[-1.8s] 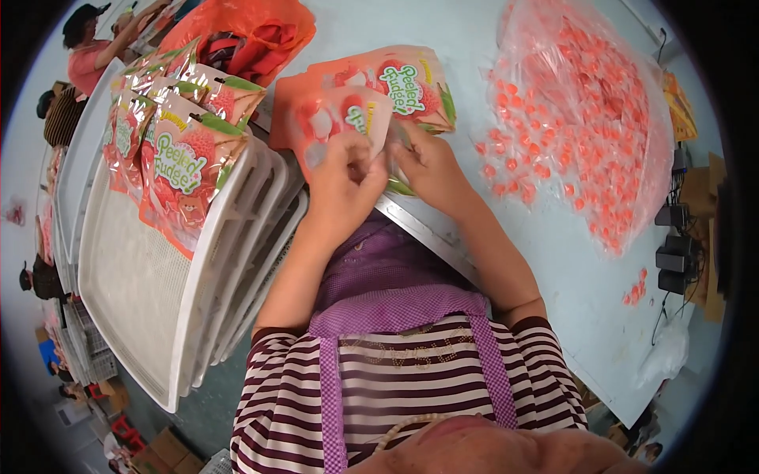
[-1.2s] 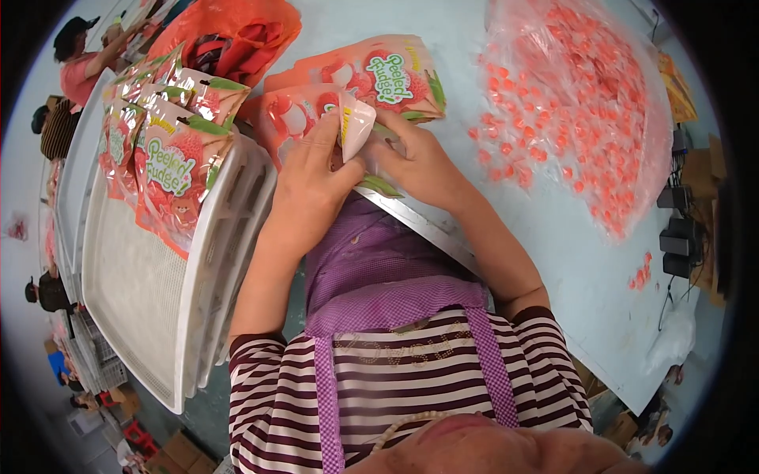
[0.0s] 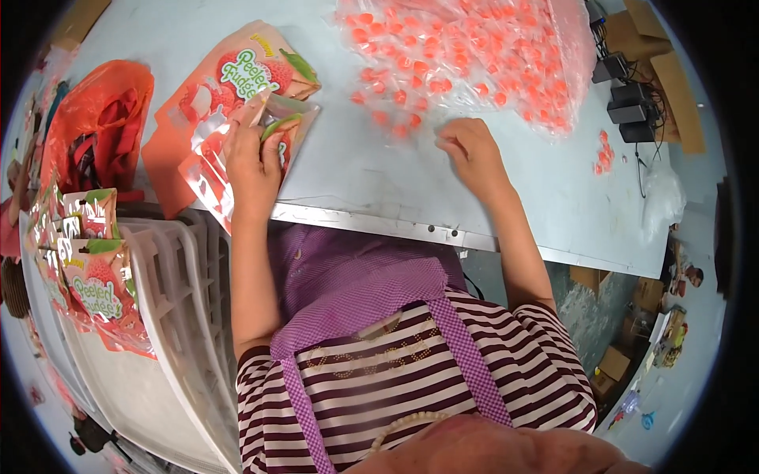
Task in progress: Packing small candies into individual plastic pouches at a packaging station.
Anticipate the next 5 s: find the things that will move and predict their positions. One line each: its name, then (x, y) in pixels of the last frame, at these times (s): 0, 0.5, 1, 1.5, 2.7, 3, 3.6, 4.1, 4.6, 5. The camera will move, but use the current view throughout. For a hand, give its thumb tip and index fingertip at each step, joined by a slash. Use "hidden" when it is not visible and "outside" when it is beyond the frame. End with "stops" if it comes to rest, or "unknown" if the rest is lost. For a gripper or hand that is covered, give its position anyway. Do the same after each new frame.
handful of wrapped red candies: hidden (415, 131) (469, 167) stops
right hand: (442, 147)/(440, 133) (402, 154)/(405, 130) (487, 157)/(488, 143) (497, 104)/(497, 92) (469, 121)/(464, 103) (515, 140)/(519, 122) (555, 161)/(546, 153) (551, 157)/(542, 150) (553, 157)/(543, 148) (502, 173)/(509, 164)

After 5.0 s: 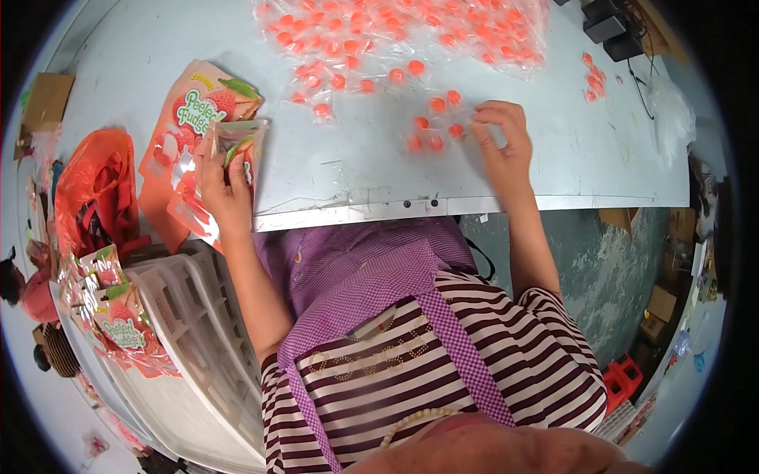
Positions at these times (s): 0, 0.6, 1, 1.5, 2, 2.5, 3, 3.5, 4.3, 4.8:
handful of wrapped red candies: hidden hidden hidden hidden (325, 102) (325, 92) (330, 110) (338, 105) (323, 119) (335, 136)
left hand: (235, 156)/(227, 152) (236, 155)/(230, 152) (243, 155)/(233, 157) (244, 155)/(234, 156) (246, 153)/(236, 155) (248, 154)/(238, 157) stops
right hand: (473, 124)/(477, 112) (426, 137)/(429, 109) (406, 101)/(399, 77) (362, 115)/(351, 90) (344, 135)/(330, 109) (316, 136)/(299, 102) (311, 112)/(306, 77) (336, 83)/(336, 51) (323, 136)/(310, 101) (343, 191)/(310, 130)

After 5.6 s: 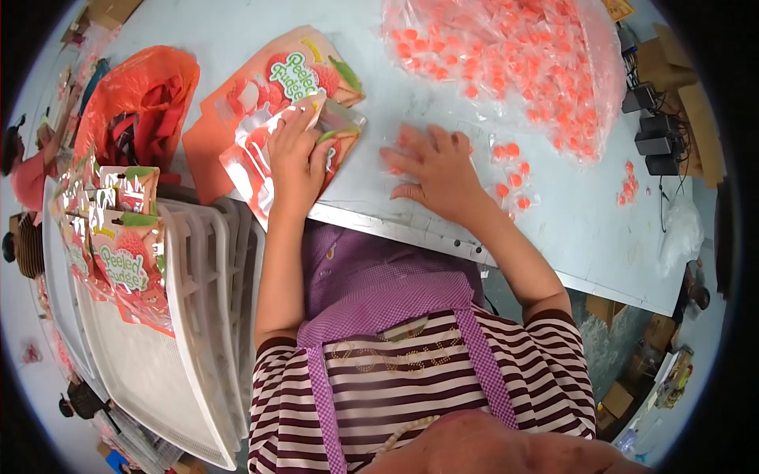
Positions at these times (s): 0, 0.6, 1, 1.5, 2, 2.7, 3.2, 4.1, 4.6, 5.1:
orange lychee-print candy pouch: (289, 152) (321, 158) (339, 157) (345, 161) (347, 169) (365, 174) (380, 171) (400, 180) (382, 166) (386, 180)
handful of wrapped red candies: (511, 177) (511, 177) (511, 177) (511, 177) (511, 177) (511, 177) (506, 170) (489, 151) (433, 126) hidden
handful of wrapped red candies: (415, 154) (460, 148) (437, 131) (417, 129) (401, 143) (398, 139) (391, 155) hidden hidden hidden
single wrapped red candy: hidden hidden hidden hidden hidden hidden hidden hidden (397, 98) (373, 124)
left hand: (327, 139)/(319, 135) (360, 166)/(359, 151) (385, 170)/(382, 155) (396, 154)/(394, 141) (395, 156)/(398, 148) (388, 161)/(378, 156) (368, 161)/(359, 150) (425, 178)/(429, 172) (407, 151)/(404, 141) (420, 161)/(416, 155)
right hand: (395, 193)/(390, 151) (443, 132)/(449, 143) (457, 100)/(435, 107) (431, 118)/(416, 115) (427, 150)/(413, 136) (437, 137)/(413, 120) (479, 207)/(473, 146) (502, 123)/(483, 117) (453, 141)/(442, 115) (433, 188)/(411, 164)

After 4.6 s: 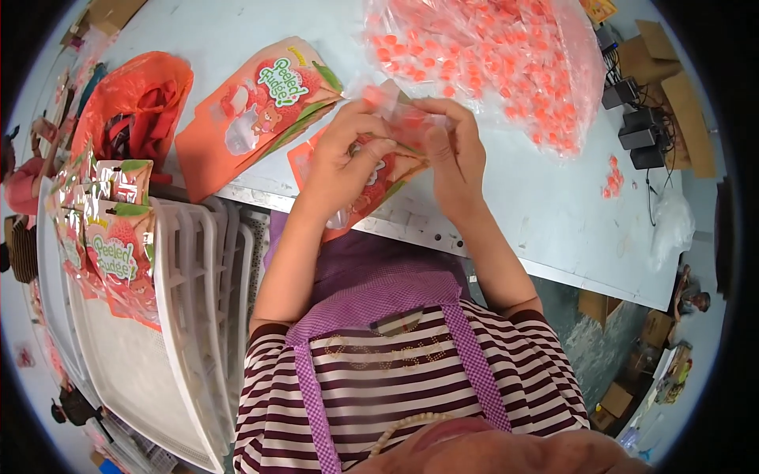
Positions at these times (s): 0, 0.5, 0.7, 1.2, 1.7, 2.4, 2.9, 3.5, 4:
orange lychee-print candy pouch: (362, 164) (364, 175) (360, 199) (278, 182) (309, 199) (281, 252) (258, 205) (276, 231) (280, 248)
single wrapped red candy: (372, 96) (351, 121) (351, 121) hidden hidden hidden hidden hidden hidden
left hand: (386, 148)/(382, 139) (397, 156)/(392, 151) (379, 204)/(373, 201) (245, 197)/(230, 191) (313, 199)/(306, 194) (257, 262)/(269, 257) (229, 271)/(210, 215) (246, 265)/(245, 255) (273, 294)/(258, 283)
right hand: (427, 135)/(416, 112) (408, 180)/(389, 161) (399, 248)/(386, 195) (367, 139)/(357, 124) (366, 223)/(357, 198) (368, 255)/(341, 183) (307, 164)/(315, 160) (307, 188)/(322, 185) (313, 217)/(315, 206)

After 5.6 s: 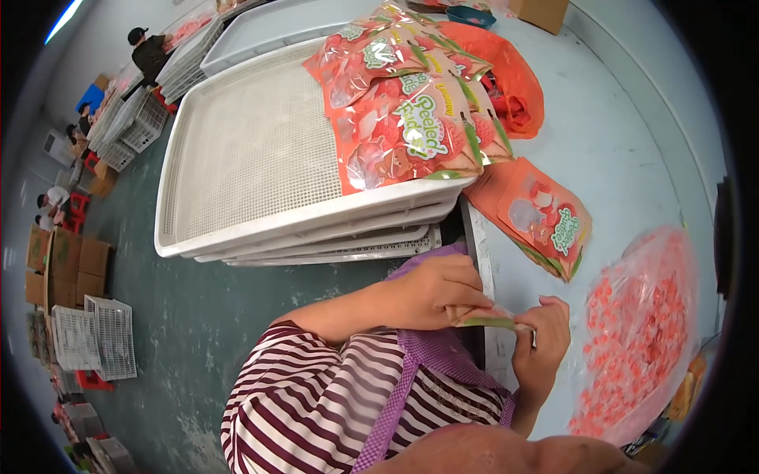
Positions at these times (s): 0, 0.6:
right hand: (517, 320)/(519, 321) (506, 319)/(504, 309)

